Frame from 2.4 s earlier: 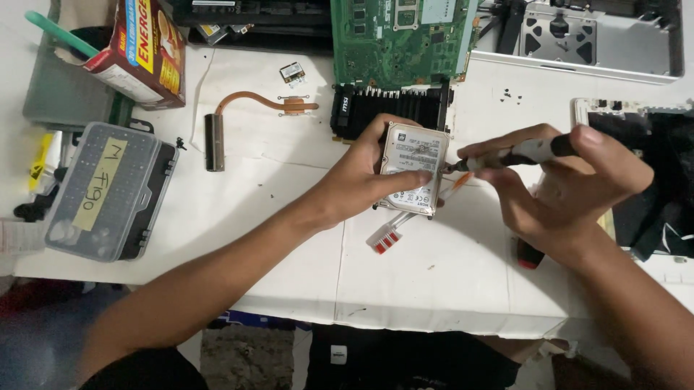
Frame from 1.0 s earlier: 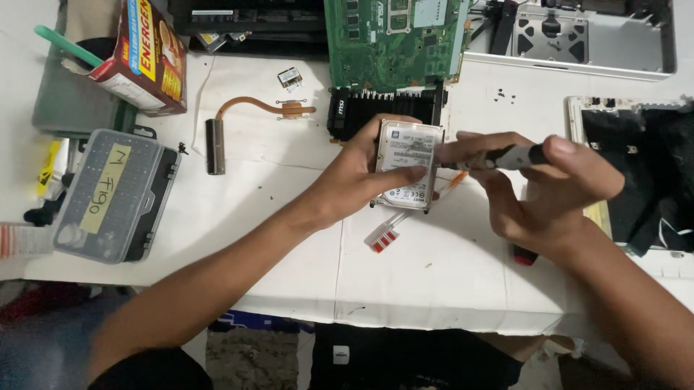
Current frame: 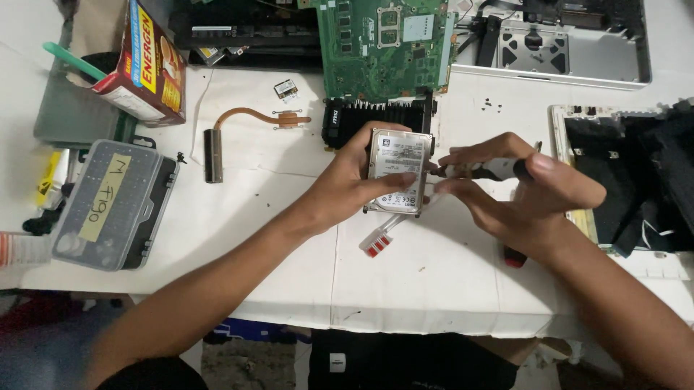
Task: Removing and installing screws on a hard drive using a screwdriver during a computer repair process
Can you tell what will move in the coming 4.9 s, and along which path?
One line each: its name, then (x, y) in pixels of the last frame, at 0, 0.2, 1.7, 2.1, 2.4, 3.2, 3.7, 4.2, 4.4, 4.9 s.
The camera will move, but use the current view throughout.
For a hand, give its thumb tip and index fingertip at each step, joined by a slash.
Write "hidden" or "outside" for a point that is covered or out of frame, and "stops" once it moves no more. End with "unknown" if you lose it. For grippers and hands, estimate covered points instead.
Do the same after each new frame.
silver hard drive with white label: (397, 172) (398, 173) (397, 164) (434, 280) (436, 288) (434, 292) (421, 292) (412, 194) (407, 188) (401, 190)
black and white precision screwdriver: (488, 169) (489, 170) (500, 152) (423, 98) (297, 178) (265, 201) (294, 179) (513, 176) (492, 189) (479, 212)
tiny black screw: hidden hidden hidden (245, 196) (245, 196) hidden hidden (444, 165) (430, 170) (424, 175)
left hand: (412, 180)/(408, 135) (414, 181)/(409, 136) (408, 173)/(404, 136) (425, 295)/(432, 256) (421, 303)/(447, 279) (424, 310)/(454, 287) (416, 307)/(430, 269) (414, 203)/(411, 175) (413, 199)/(408, 170) (413, 201)/(405, 177)
right hand: (447, 179)/(534, 159) (432, 178)/(544, 169) (470, 150)/(560, 144) (421, 133)/(412, 57) (314, 187)/(281, 179) (278, 185)/(256, 198) (307, 170)/(275, 168) (449, 160)/(449, 159) (435, 176)/(432, 173) (427, 185)/(435, 178)

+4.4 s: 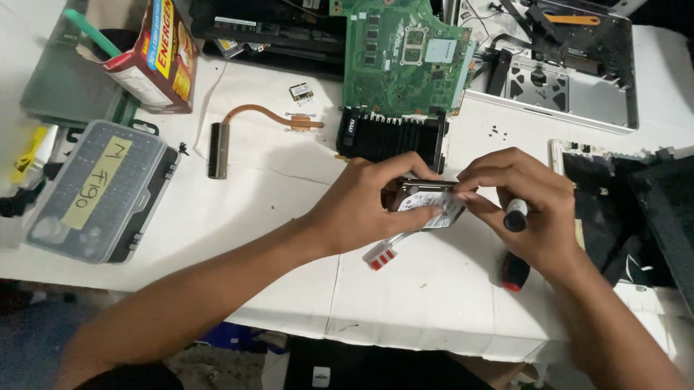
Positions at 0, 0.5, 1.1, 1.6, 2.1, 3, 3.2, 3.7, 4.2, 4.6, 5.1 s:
silver hard drive with white label: (430, 204) (425, 205) (423, 206) (421, 209) (437, 230) stops
black and white precision screwdriver: (516, 212) (502, 234) (506, 238) (512, 232) (506, 193) (492, 195) (492, 194) (567, 125) (552, 150) (550, 179) (549, 187)
left hand: (437, 215)/(434, 187) (435, 217)/(431, 193) (433, 216)/(435, 195) (432, 218)/(436, 195) (443, 237)/(430, 206) (442, 234)/(443, 200) (441, 233)/(441, 199) (439, 229)/(446, 201) (442, 222)/(448, 198) stops
right hand: (459, 194)/(457, 191) (452, 202)/(460, 197) (450, 207)/(458, 202) (451, 208)/(458, 202) (455, 212)/(464, 213) (454, 204)/(461, 210) (456, 202)/(463, 209) (553, 143)/(559, 114) (538, 164)/(645, 86) (532, 185)/(577, 151) (519, 196)/(556, 198)

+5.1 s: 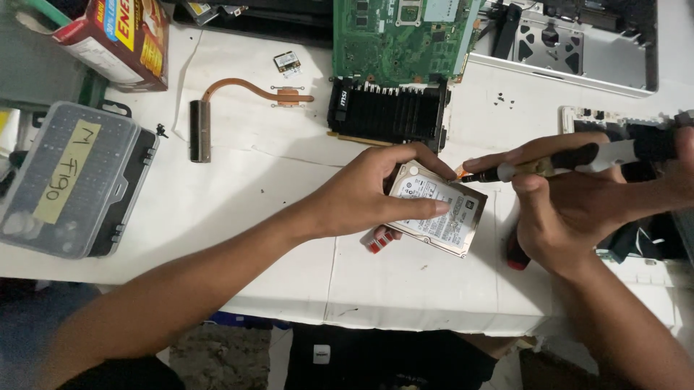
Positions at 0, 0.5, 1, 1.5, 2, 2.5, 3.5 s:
silver hard drive with white label: (437, 209) (437, 211) (434, 209) (433, 199) (434, 200) (433, 197) (436, 194)
black and white precision screwdriver: (564, 163) (559, 179) (550, 183) (538, 175) (543, 184) (525, 182) (552, 167)
left hand: (444, 210)/(451, 180) (443, 212)/(449, 183) (440, 212)/(449, 183) (439, 204)/(434, 172) (441, 206)/(439, 172) stops
right hand: (529, 173)/(572, 176) (543, 175)/(569, 179) (616, 191)/(490, 197) (503, 187)/(480, 176) (492, 188)/(506, 190) (592, 191)/(496, 168) (533, 180)/(570, 172)

